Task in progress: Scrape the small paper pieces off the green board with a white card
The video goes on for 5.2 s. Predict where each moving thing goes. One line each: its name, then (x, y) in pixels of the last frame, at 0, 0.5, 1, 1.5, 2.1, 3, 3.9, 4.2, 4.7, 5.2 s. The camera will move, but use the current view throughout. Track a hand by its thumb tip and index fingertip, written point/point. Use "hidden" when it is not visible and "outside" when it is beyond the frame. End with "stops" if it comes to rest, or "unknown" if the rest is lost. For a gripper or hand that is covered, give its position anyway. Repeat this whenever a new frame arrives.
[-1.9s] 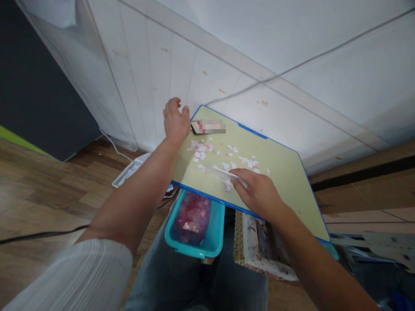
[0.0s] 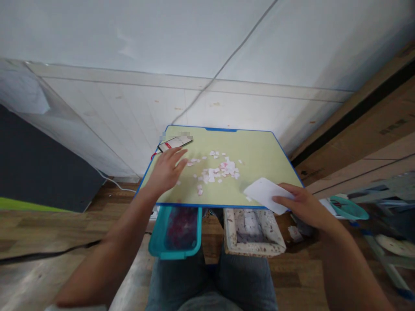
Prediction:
white card: (268, 194) (262, 158) (219, 154) (233, 170) (254, 196) (194, 167) (266, 189) (287, 193) (264, 185) (216, 187)
pile of small paper pieces: (219, 170) (219, 170) (219, 170) (219, 170) (219, 170) (219, 170) (219, 170) (219, 170) (219, 170) (202, 162)
left hand: (186, 163)/(187, 153) (188, 178)/(189, 164) (184, 191)/(190, 183) (166, 181)/(167, 172) (163, 180)/(163, 172) (150, 179)/(149, 171) (191, 181)/(195, 178) (189, 173)/(186, 170) (180, 165)/(182, 163) (167, 167)/(170, 167)
right hand: (273, 196)/(269, 192) (261, 160)/(262, 157) (224, 156)/(224, 156) unknown

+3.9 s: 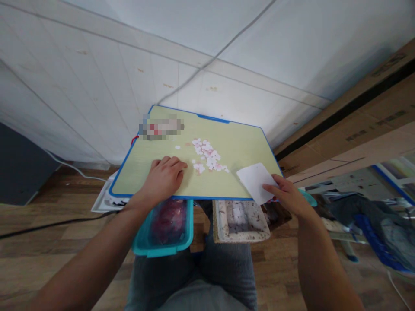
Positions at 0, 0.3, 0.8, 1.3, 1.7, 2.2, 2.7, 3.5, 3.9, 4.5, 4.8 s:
white card: (257, 182) (274, 186) (255, 179) (211, 179) (225, 165) (216, 163) (217, 164) (214, 189) (218, 173) (244, 174) (255, 183)
left hand: (183, 172)/(187, 169) (180, 163)/(176, 159) (172, 152)/(172, 151) (154, 154)/(157, 155) (154, 154)/(158, 154) (160, 152)/(163, 147) (155, 132)/(153, 123) (148, 131)/(144, 122) stops
right hand: (264, 187)/(263, 185) (281, 188)/(278, 184) (259, 182)/(260, 182) (220, 180)/(223, 181) (231, 168)/(234, 169) (224, 166)/(227, 167) (226, 168)/(230, 168) (225, 186)/(229, 188) (225, 173)/(229, 174) (251, 175)/(252, 177) (260, 183)/(260, 184)

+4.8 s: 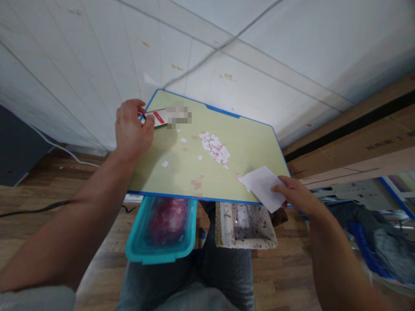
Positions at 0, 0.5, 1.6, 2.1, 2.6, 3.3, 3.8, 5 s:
white card: (265, 187) (258, 181) (237, 182) (213, 191) (210, 175) (245, 190) (253, 199) (256, 196)
left hand: (151, 118)/(145, 106) (152, 119)/(144, 106) (150, 121)/(144, 106) (145, 114)/(137, 105) (135, 152)/(132, 140) stops
right hand: (272, 188)/(271, 189) (268, 184)/(268, 185) (245, 184)/(247, 184) (222, 192)/(225, 193) (215, 176)/(217, 177) (251, 190)/(252, 191) (259, 200)/(260, 200) (263, 196)/(263, 196)

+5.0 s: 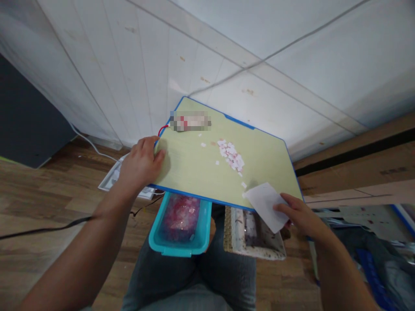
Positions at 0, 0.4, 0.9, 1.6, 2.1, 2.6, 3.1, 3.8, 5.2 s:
white card: (268, 206) (263, 190) (264, 188) (243, 176) (234, 159) (263, 191) (252, 158) (227, 161) (238, 182)
pile of small paper pieces: (231, 155) (231, 155) (231, 155) (231, 155) (231, 155) (231, 155) (232, 154) (208, 160) (211, 156)
right hand: (276, 206)/(275, 207) (271, 192)/(272, 193) (272, 190)/(271, 191) (252, 178)/(254, 179) (243, 160)/(244, 161) (269, 190)/(269, 191) (255, 161)/(256, 162) (236, 162)/(238, 162) (247, 184)/(252, 187)

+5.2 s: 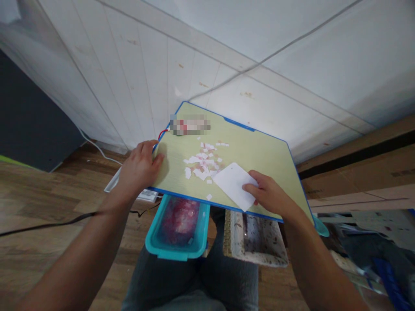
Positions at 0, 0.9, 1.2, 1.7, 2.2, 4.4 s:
white card: (236, 185) (246, 184) (246, 181) (248, 189) (257, 197) (255, 189)
right hand: (245, 187)/(250, 190) (255, 183)/(259, 185) (254, 183)/(258, 185) (257, 190)/(261, 193) (267, 197)/(270, 200) (268, 190)/(268, 190)

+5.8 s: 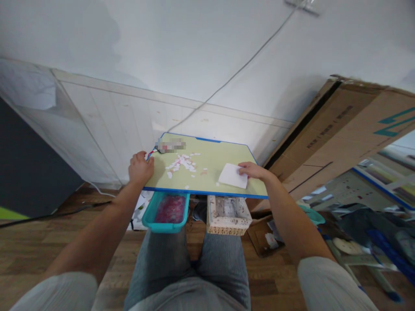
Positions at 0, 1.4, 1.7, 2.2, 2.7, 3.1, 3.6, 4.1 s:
white card: (233, 175) (213, 165) (211, 165) (178, 166) (199, 175) (210, 171) (183, 183) (213, 191)
pile of small paper pieces: (183, 163) (183, 163) (183, 163) (170, 172) (181, 163) stops
right hand: (241, 174)/(239, 174) (219, 167)/(218, 164) (215, 164)/(215, 160) (186, 164)/(183, 159) (207, 172)/(202, 170) (218, 172)/(215, 169) (189, 185)/(192, 169) (216, 191)/(222, 177)

